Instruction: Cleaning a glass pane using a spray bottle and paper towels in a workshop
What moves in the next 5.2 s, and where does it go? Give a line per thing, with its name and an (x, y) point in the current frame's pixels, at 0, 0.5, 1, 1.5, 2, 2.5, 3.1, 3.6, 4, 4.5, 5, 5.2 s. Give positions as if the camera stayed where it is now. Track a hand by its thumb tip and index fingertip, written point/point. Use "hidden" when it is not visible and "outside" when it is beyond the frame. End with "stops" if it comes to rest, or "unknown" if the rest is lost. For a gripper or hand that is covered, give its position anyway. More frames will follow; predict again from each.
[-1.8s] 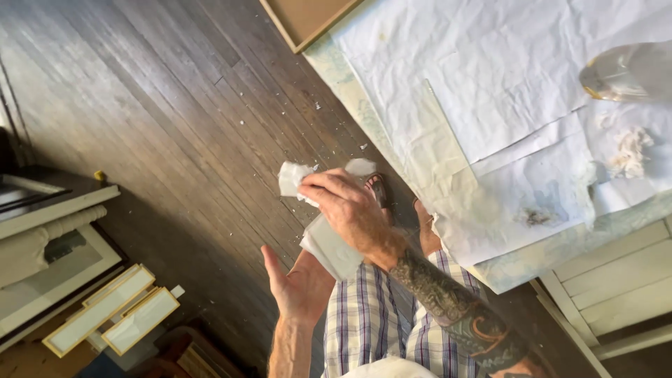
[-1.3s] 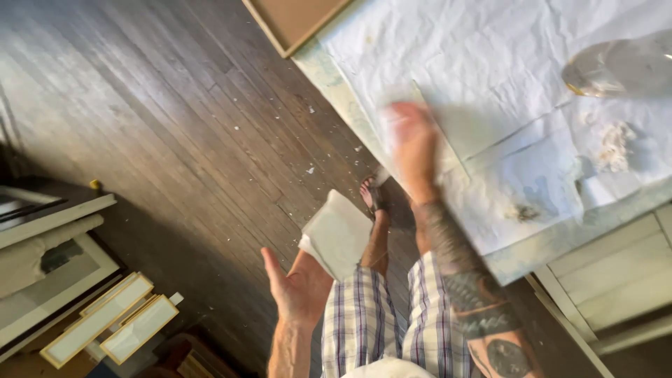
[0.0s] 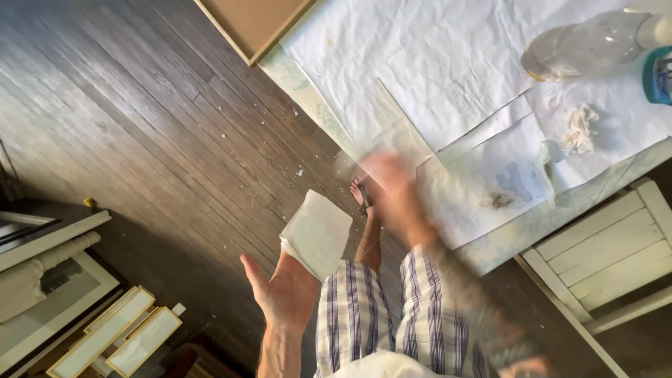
crumpled white paper towel: (362, 163) (342, 198) (399, 203) (351, 258) (433, 187) (330, 258) (324, 214) (399, 106) (359, 116) (314, 135) (294, 158) (345, 127)
left hand: (243, 258)/(307, 221) (247, 258)/(308, 223) (247, 258)/(309, 221) (244, 258)/(304, 221) (247, 261)/(310, 223) (249, 255)/(308, 220) (250, 256)/(307, 223) (253, 256)/(304, 222) (265, 255)/(307, 224) stops
right hand: (361, 189)/(353, 180) (357, 219)/(335, 208) (387, 224)/(382, 211) (367, 257)/(356, 250) (419, 199)/(405, 201) (351, 251)/(339, 248) (350, 228)/(329, 210) (378, 137)/(367, 125) (360, 142)/(344, 130) (333, 159)/(312, 153) (315, 171)/(306, 161) (334, 150)/(325, 147)

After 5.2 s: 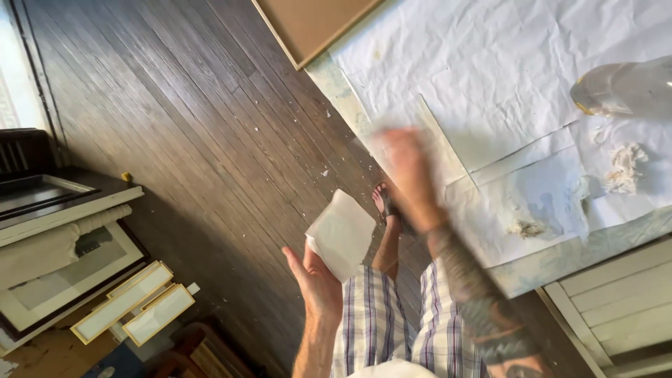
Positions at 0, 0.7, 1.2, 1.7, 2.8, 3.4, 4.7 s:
crumpled white paper towel: (384, 134) (425, 105) (330, 217) (432, 161) (378, 241) (387, 239) (384, 213)
left hand: (286, 249)/(324, 219) (282, 250)/(320, 221) (279, 250)/(317, 219) (277, 251)/(323, 219) (269, 250)/(313, 218) (270, 251)/(316, 216) (275, 249)/(320, 217)
right hand: (370, 156)/(362, 152) (400, 133)/(385, 126) (361, 200)/(349, 192) (409, 198)/(394, 193) (370, 278)/(370, 278) (370, 278)/(367, 279) (394, 235)/(387, 220)

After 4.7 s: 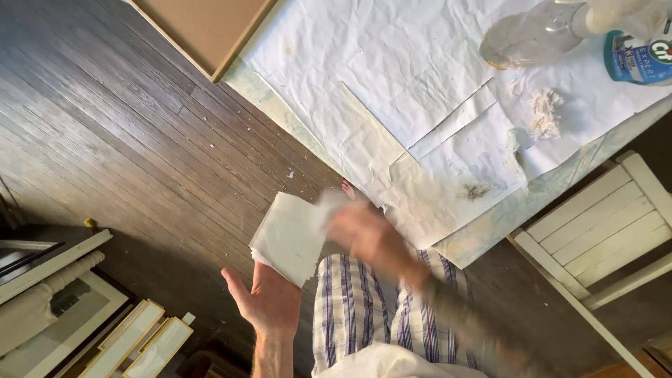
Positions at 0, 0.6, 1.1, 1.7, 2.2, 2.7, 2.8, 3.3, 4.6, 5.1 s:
clear glass pane: (320, 194) (318, 195) (321, 200) (317, 198) (318, 195) (314, 197) (311, 197) (315, 196) (234, 271) (232, 287)
folded white paper towel: (289, 237) (283, 249) (287, 252) (284, 245) (284, 242) (281, 243) (278, 245) (283, 244) (189, 326) (167, 355)
crumpled white paper towel: (335, 208) (280, 209) (364, 124) (279, 141) (265, 156) (340, 85) (356, 110) (386, 140) (470, 205) (366, 311)
left hand: (225, 270)/(273, 226) (229, 269)/(271, 232) (280, 270)/(278, 259) (270, 262)/(265, 244) (272, 263)/(259, 246) (268, 262)/(261, 245) (268, 262)/(262, 246) (271, 259)/(275, 247) (165, 347)/(181, 328) (143, 377)/(155, 355)
right hand: (350, 227)/(339, 214) (299, 222)/(288, 206) (351, 146)/(344, 138) (286, 156)/(277, 159) (279, 167)/(261, 171) (365, 129)/(341, 102) (377, 143)/(355, 116) (402, 161)/(383, 139) (496, 204)/(481, 184) (419, 320)/(376, 262)

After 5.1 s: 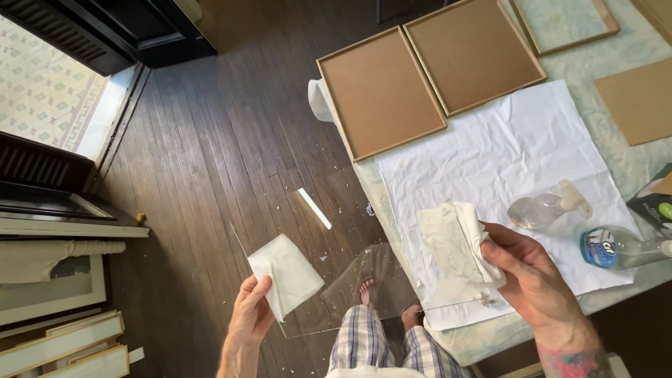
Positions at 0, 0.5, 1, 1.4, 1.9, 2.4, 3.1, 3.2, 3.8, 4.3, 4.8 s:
clear glass pane: (346, 252) (372, 243) (357, 267) (432, 218) (420, 223) (400, 229) (401, 227) (399, 229) stops
folded white paper towel: (286, 274) (294, 248) (299, 263) (403, 231) (395, 228) (373, 244) (372, 243) (370, 243) stops
crumpled white paper towel: (459, 247) (449, 261) (505, 206) (506, 262) (460, 240) (405, 260) (443, 240) (418, 257) (440, 238) (430, 241) (413, 252)
left hand: (268, 278)/(278, 271) (279, 250)/(290, 245) (285, 263)/(293, 260) (380, 243)/(399, 233) (384, 237)/(397, 234) (365, 251)/(375, 251) (366, 251)/(375, 249) (363, 251)/(373, 250) stops
right hand: (486, 248)/(471, 225) (454, 270)/(455, 248) (510, 206)/(512, 192) (517, 266)/(519, 255) (464, 251)/(462, 242) (417, 266)/(408, 259) (445, 244)/(438, 242) (421, 272)/(419, 258) (441, 249)/(438, 239) (438, 246)/(432, 238) (417, 255)/(417, 253)

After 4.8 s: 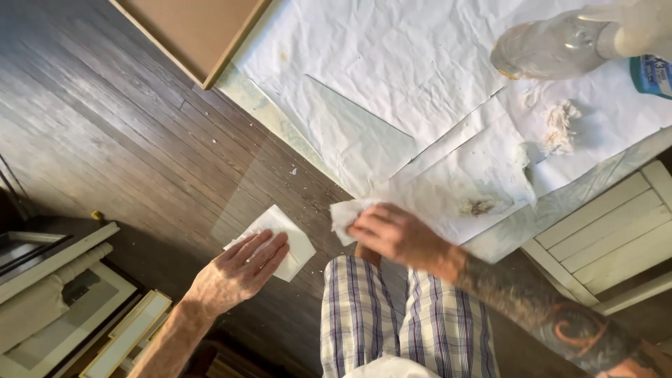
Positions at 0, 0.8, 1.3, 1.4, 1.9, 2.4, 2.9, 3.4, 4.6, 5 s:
crumpled white paper towel: (350, 218) (368, 288) (539, 218) (552, 222) (530, 215) (429, 167) (439, 173) (407, 350) (541, 218) (400, 126)
damp bluish paper wad: (521, 161) (521, 161) (521, 161) (521, 161) (524, 161) (385, 119) (412, 117) (337, 295) (527, 144) (527, 144)
right hand: (357, 219)/(355, 217) (388, 291)/(373, 291) (541, 193)/(545, 178) (554, 187)/(550, 188) (517, 182)/(533, 168) (403, 133)/(392, 124) (418, 141)/(411, 128) (368, 302)/(350, 294) (553, 170)/(532, 161) (410, 132)/(407, 112)

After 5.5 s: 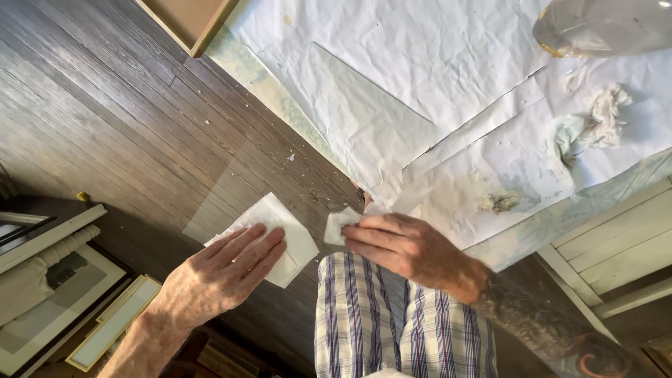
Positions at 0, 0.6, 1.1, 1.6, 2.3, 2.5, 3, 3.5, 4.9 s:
folded white paper towel: (274, 237) (266, 238) (267, 234) (270, 228) (266, 227) (269, 227) (272, 222) (269, 228) (265, 235)
crumpled white paper towel: (346, 226) (364, 207) (325, 271) (383, 163) (385, 148) (316, 260) (398, 132) (422, 111) (376, 81)
left hand: (266, 255)/(282, 245) (259, 257)/(277, 244) (260, 253)/(274, 245) (267, 245)/(276, 236) (264, 243)/(275, 235) (265, 243)/(275, 233) (265, 241)/(278, 233) (262, 240)/(277, 236) (260, 244)/(273, 239)
right hand: (378, 222)/(355, 213) (384, 208)/(357, 225) (341, 267)/(326, 269) (382, 183)/(373, 177) (375, 196)/(363, 190) (327, 266)/(318, 265) (394, 171)/(381, 164) (405, 153)/(390, 142) (352, 134)/(342, 134)

